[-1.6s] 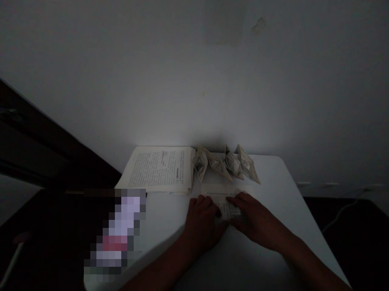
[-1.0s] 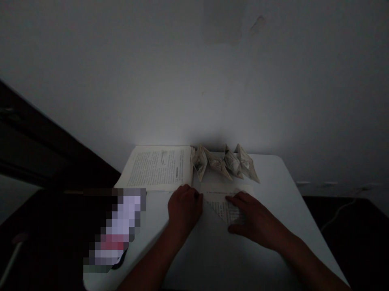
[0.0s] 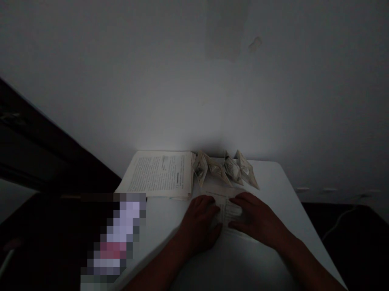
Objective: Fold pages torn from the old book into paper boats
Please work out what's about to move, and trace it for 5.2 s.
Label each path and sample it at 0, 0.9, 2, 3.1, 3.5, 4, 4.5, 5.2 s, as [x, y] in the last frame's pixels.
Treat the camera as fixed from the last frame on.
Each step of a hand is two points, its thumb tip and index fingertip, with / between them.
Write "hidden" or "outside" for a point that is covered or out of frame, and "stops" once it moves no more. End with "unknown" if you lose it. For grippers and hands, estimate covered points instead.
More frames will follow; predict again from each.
book page being folded: [224, 213] [225, 214] [221, 212] [223, 209] [233, 238] [234, 234] [235, 236] [236, 241]
left hand: [219, 227]/[221, 212] [217, 228]/[221, 209] [208, 210]/[209, 209] [215, 213]/[217, 214] [219, 215]/[219, 224] [219, 219]/[206, 230] [220, 221]/[211, 233] [221, 217]/[207, 227]
right hand: [232, 226]/[229, 202] [233, 239]/[227, 204] [228, 226]/[226, 213] [234, 215]/[238, 222] [232, 225]/[231, 199] [234, 217]/[231, 210] [233, 220]/[230, 215] [231, 226]/[228, 220]

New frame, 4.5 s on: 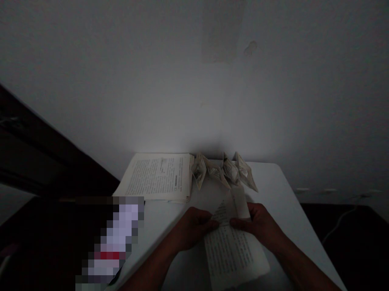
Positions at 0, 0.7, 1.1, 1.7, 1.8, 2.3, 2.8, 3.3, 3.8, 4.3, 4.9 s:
book page being folded: [234, 239] [234, 245] [233, 247] [233, 248] [232, 249] [231, 246] [230, 234] [233, 238] [227, 233] [222, 217] [222, 217]
left hand: [219, 225]/[209, 237] [219, 221]/[206, 231] [219, 217]/[207, 228] [219, 214]/[211, 229] [219, 212]/[214, 226] [219, 212]/[220, 210] [211, 208]/[211, 208] [205, 221]/[212, 221] [208, 233]/[209, 236] [204, 230]/[202, 234] [205, 228]/[203, 230]
right hand: [232, 223]/[228, 218] [230, 229]/[226, 223] [228, 232]/[224, 223] [228, 238]/[223, 230] [228, 240]/[223, 232] [227, 239]/[222, 232] [231, 222]/[228, 217] [245, 231]/[236, 230] [241, 239]/[232, 237] [236, 233]/[234, 231] [232, 228]/[238, 226]

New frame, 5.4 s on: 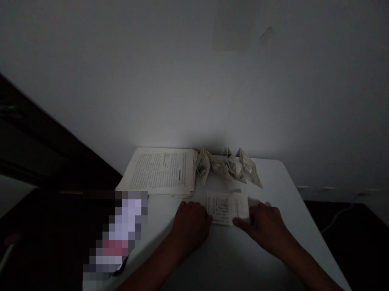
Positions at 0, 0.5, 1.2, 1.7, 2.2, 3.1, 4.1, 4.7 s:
book page being folded: [226, 210] [225, 210] [226, 211] [225, 208] [227, 221] [230, 224] [228, 222] [235, 233]
left hand: [209, 216]/[205, 221] [209, 219]/[202, 221] [214, 226]/[217, 227] [216, 222]/[214, 226] [221, 226]/[222, 227] [218, 205]/[215, 207] [217, 201]/[217, 206] [229, 222]/[225, 219]
right hand: [236, 219]/[245, 222] [236, 220]/[246, 221] [238, 229]/[232, 218] [237, 222]/[232, 220] [236, 223]/[236, 230] [245, 211]/[247, 219] [244, 205]/[243, 206] [236, 209]/[236, 217]

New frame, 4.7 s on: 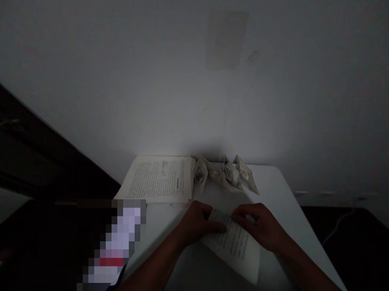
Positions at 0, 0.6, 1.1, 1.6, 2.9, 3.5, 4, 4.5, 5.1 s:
book page being folded: [233, 242] [231, 244] [222, 242] [219, 234] [232, 248] [212, 252] [226, 260] [231, 231] [224, 218]
left hand: [226, 231]/[223, 227] [224, 227]/[216, 228] [219, 224]/[218, 209] [217, 224]/[212, 206] [228, 220]/[223, 214] [222, 222]/[222, 221] [222, 234]/[224, 226] [233, 262]/[230, 238] [216, 253]/[229, 241]
right hand: [233, 217]/[234, 225] [231, 220]/[231, 227] [228, 213]/[227, 213] [231, 210]/[232, 211] [228, 214]/[225, 211] [236, 205]/[224, 206] [233, 228]/[230, 225] [241, 214]/[240, 217] [241, 219]/[237, 219]

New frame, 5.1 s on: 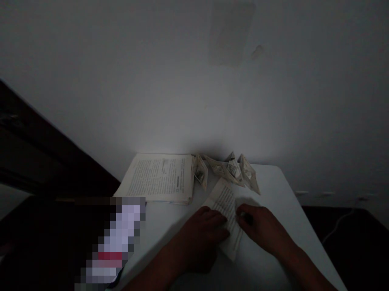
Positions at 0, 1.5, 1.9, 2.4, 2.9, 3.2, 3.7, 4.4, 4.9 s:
book page being folded: [224, 217] [217, 214] [217, 212] [221, 211] [221, 213] [220, 213] [221, 212] [221, 215] [221, 217]
left hand: [216, 252]/[229, 240] [212, 259]/[226, 240] [217, 246]/[220, 248] [216, 215]/[214, 218] [216, 214]/[213, 216] [214, 212]/[210, 214] [213, 210]/[211, 213] [212, 216]/[208, 220] [212, 214]/[209, 217]
right hand: [241, 218]/[237, 219] [232, 217]/[227, 209] [237, 227]/[228, 209] [236, 232]/[228, 222] [228, 235]/[229, 229] [228, 235]/[229, 229] [230, 238]/[228, 230] [231, 244]/[230, 237] [230, 246]/[228, 235]

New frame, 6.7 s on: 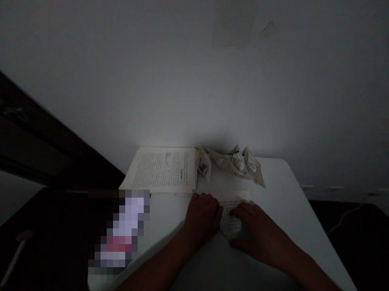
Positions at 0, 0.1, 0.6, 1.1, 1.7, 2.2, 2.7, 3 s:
left hand: [220, 209]/[217, 211] [224, 210]/[220, 213] [226, 208]/[221, 211] [224, 205]/[220, 206] [224, 205]/[220, 206] [224, 204]/[220, 206] [222, 213]/[222, 212] [226, 221]/[227, 218]
right hand: [237, 244]/[230, 218] [239, 246]/[232, 219] [239, 244]/[233, 213] [238, 238]/[229, 209] [238, 236]/[231, 200] stops

